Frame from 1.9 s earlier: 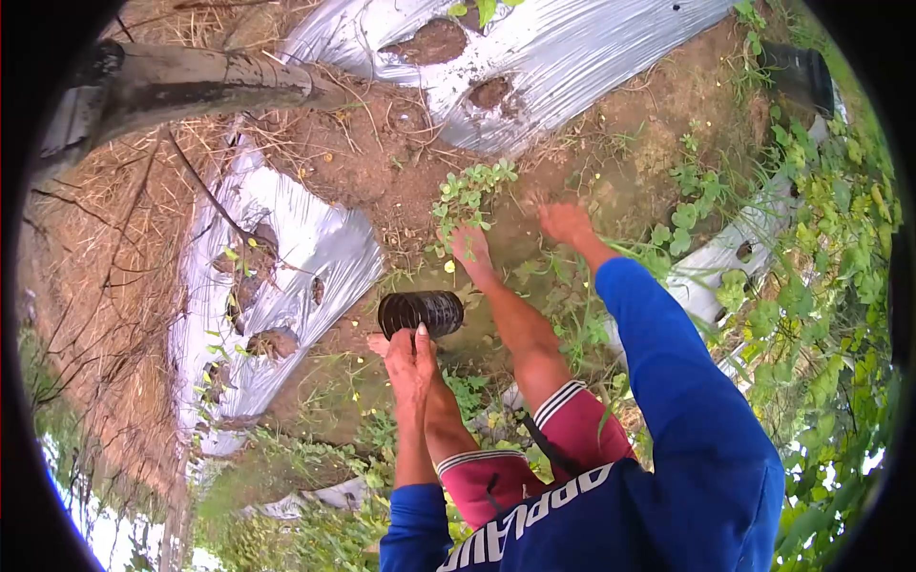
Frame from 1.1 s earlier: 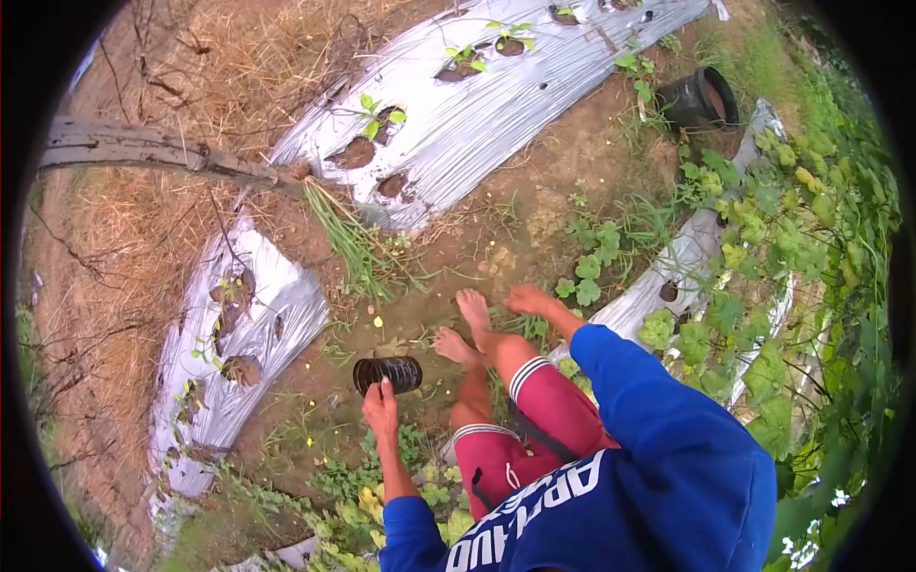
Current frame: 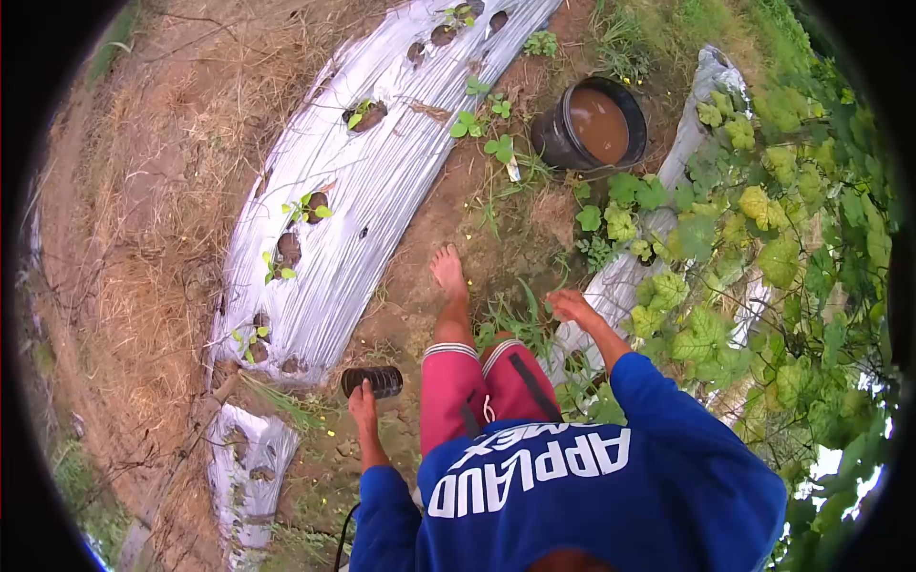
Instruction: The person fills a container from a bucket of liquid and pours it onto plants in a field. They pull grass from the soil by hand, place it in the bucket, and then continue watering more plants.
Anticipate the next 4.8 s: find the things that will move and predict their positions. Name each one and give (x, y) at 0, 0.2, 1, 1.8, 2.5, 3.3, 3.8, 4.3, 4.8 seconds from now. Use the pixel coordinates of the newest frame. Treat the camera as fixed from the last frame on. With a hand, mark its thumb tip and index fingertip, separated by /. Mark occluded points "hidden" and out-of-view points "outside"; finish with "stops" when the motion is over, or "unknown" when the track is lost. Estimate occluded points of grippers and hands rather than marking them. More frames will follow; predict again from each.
small black ribbed can: (372, 382) (389, 319) (468, 222) (496, 197) (495, 200) (498, 203) (495, 201) (483, 219) (432, 328)
broad-leaved green weed: (479, 123) (479, 123) (479, 123) (477, 127) (501, 125) (498, 133) (487, 138) (467, 106) (467, 106)
left hand: (365, 382)/(368, 397) (381, 320)/(384, 339) (463, 226)/(471, 244) (506, 202)/(504, 211) (504, 204)/(502, 214) (509, 207)/(507, 215) (505, 205)/(503, 212) (485, 226)/(487, 239) (433, 333)/(445, 350)
right hand: (551, 297)/(547, 299) (580, 246)/(577, 255) (512, 126)/(507, 129) (493, 115)/(491, 121) (492, 107)/(490, 114) (501, 101)/(508, 112) (492, 122)/(500, 122) (628, 81)/(637, 71) (657, 115)/(654, 124)

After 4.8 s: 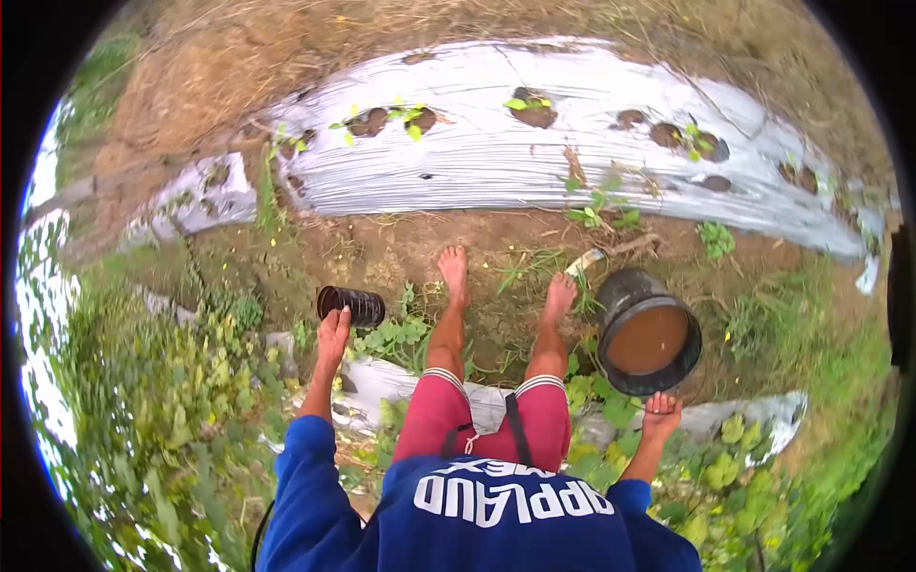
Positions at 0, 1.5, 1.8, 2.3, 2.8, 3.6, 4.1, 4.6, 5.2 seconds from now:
small black ribbed can: (351, 306) (271, 380) (219, 372) (204, 375) (180, 346) (151, 313) (141, 311) (140, 315) (138, 300)
black plastic bucket: (647, 333) (376, 234) (279, 224) (210, 232) (190, 238) (161, 252) (148, 251) (142, 259) (137, 270)
left hand: (345, 310)/(341, 325) (264, 377)/(277, 383) (216, 374)/(225, 379) (201, 375)/(208, 380) (178, 345)/(182, 351) (149, 312)/(152, 316) (141, 310)/(143, 313) (139, 314)/(141, 317) (137, 299)/(139, 301)
right hand: (682, 401)/(670, 402) (320, 229)/(333, 260) (219, 218)/(225, 233) (170, 227)/(169, 237) (160, 236)/(160, 243) (139, 247)/(140, 253) (133, 249)/(132, 253) (129, 257)/(128, 260) (128, 270)/(127, 270)

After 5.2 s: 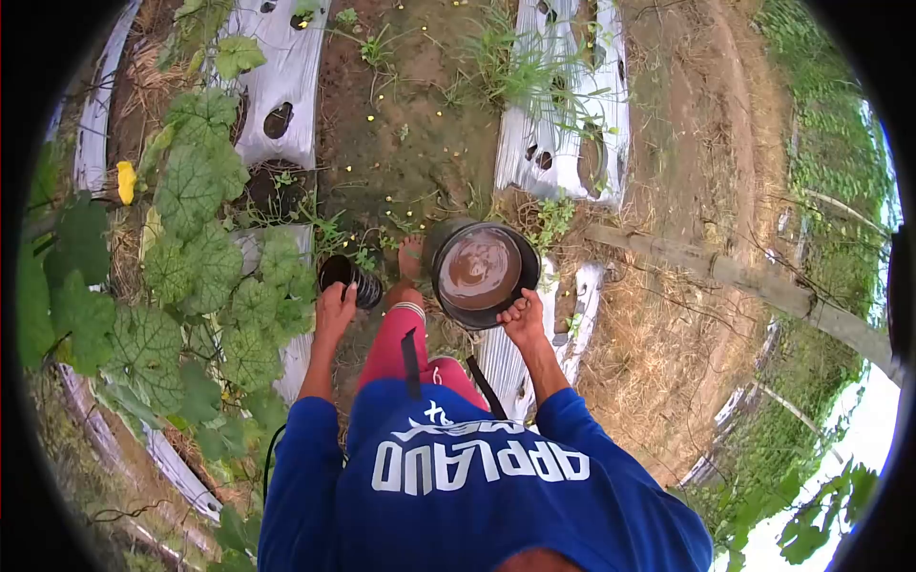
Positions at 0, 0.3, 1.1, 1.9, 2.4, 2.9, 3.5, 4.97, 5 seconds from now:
small black ribbed can: (349, 282) (394, 214) (458, 204) (459, 195) (487, 229) (538, 360) (536, 455) (531, 469) (530, 469)
black plastic bucket: (482, 272) (471, 213) (462, 188) stops
trailing leafy vine: (448, 436) (448, 436) (448, 436) (448, 436) (448, 436) (448, 436) (448, 436) (485, 458) (485, 459)
left hand: (354, 283)/(344, 293) (400, 229)/(389, 233) (458, 190)/(449, 198) (469, 197)/(454, 196) (498, 234)/(474, 220) (532, 368)/(529, 359) (530, 458)/(532, 456) (526, 473)/(527, 471) (525, 473)/(527, 471)
right hand: (524, 286)/(526, 308) (506, 220)/(511, 242) (522, 205)/(515, 216) (489, 285)/(478, 290) (491, 382)/(476, 380) (499, 459)/(488, 457) (503, 454)/(497, 449) (513, 465)/(505, 461) (512, 467)/(505, 462)

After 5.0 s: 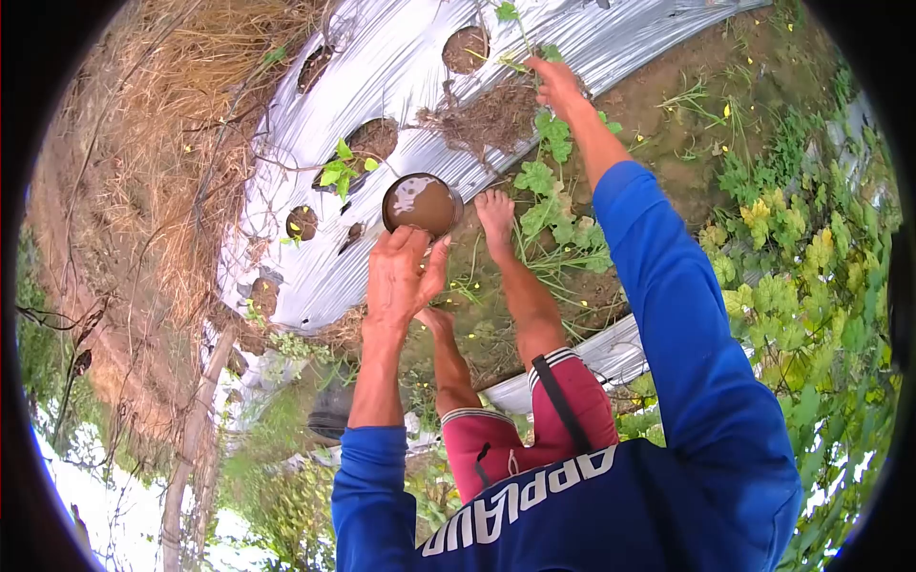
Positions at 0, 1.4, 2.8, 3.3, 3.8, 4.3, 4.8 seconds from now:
small black ribbed can: (422, 207) (442, 124) (409, 176) (416, 203) (409, 205) (409, 199) (423, 192)
trailing leafy vine: (551, 129) (542, 116) (538, 125) (534, 122) (531, 129) stops
left hand: (439, 245)/(430, 239) (464, 153)/(443, 160) (429, 200)/(415, 211) (435, 226)/(422, 235) (430, 230)/(417, 238) (430, 223)/(417, 229) (441, 216)/(428, 221)
right hand: (525, 57)/(532, 68) (496, 134)/(487, 140) (525, 67)/(524, 74) (521, 66)/(524, 74) (506, 71)/(514, 79) (510, 82)/(514, 88) (499, 86)/(500, 88)

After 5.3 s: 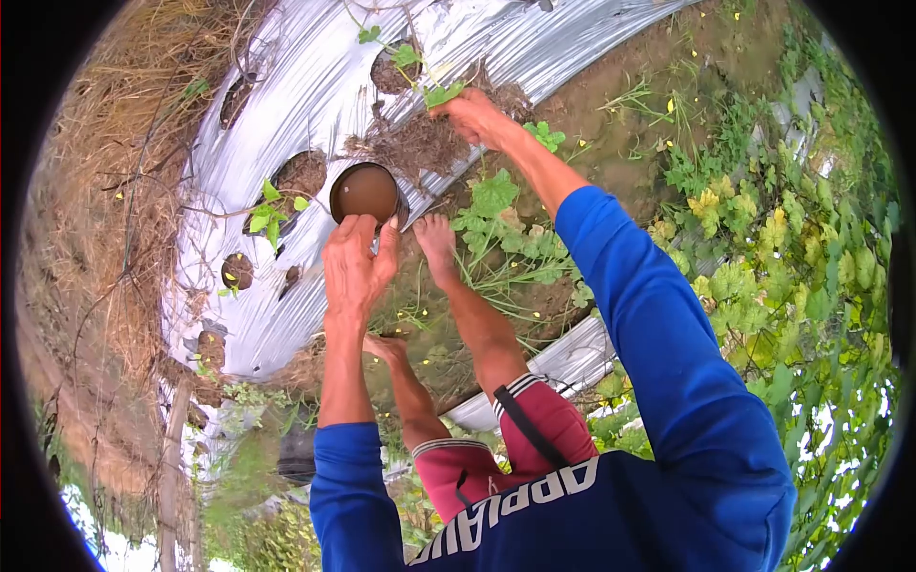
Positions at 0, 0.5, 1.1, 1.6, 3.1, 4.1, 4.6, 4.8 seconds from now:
small black ribbed can: (368, 196) (327, 138) (335, 130) (335, 130) (327, 138) (323, 281) (306, 293) (295, 328)
trailing leafy vine: (484, 160) (474, 156) (477, 159) (463, 143) (512, 132) (530, 127) stops
left hand: (389, 224)/(373, 237) (353, 158)/(344, 158) (367, 172)/(352, 149) (443, 93)/(455, 104) (360, 167)/(344, 153) (331, 319)/(325, 322) (316, 330)/(313, 326) (303, 360)/(301, 354)
right hand: (435, 111)/(434, 111) (454, 105)/(453, 108) (470, 90)/(468, 99) (466, 86)/(466, 89) (490, 105)/(497, 107) (357, 258)/(357, 270) (336, 271)/(335, 281) (314, 295)/(316, 299)

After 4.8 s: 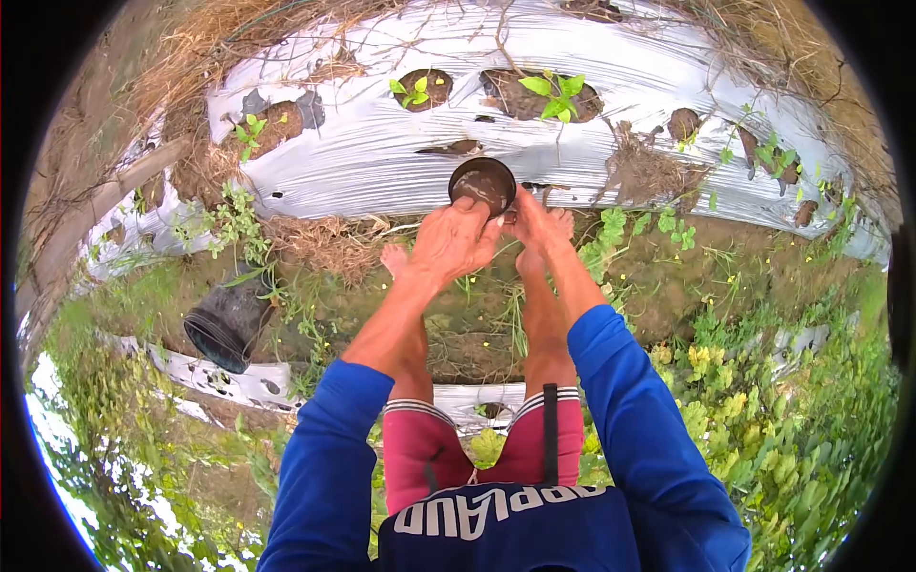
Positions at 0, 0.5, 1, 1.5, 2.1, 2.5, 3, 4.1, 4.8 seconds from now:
small black ribbed can: (482, 189) (420, 189) (370, 194) (289, 203) (238, 250) (203, 398) (214, 362) (196, 344) (145, 339)
left hand: (496, 223)/(486, 216) (430, 165)/(414, 170) (363, 230)/(360, 224) (265, 194)/(272, 191) (248, 271)/(246, 264) (218, 409)/(215, 408) (216, 362)/(218, 358) (204, 356)/(204, 353) (146, 362)/(144, 359)
right hand: (513, 182)/(494, 186) (449, 174)/(435, 188) (406, 188)/(397, 193) (313, 191)/(317, 205) (273, 238)/(284, 232) (233, 375)/(242, 359) (274, 386)/(281, 384) (223, 384)/(228, 382) (151, 332)/(158, 320)

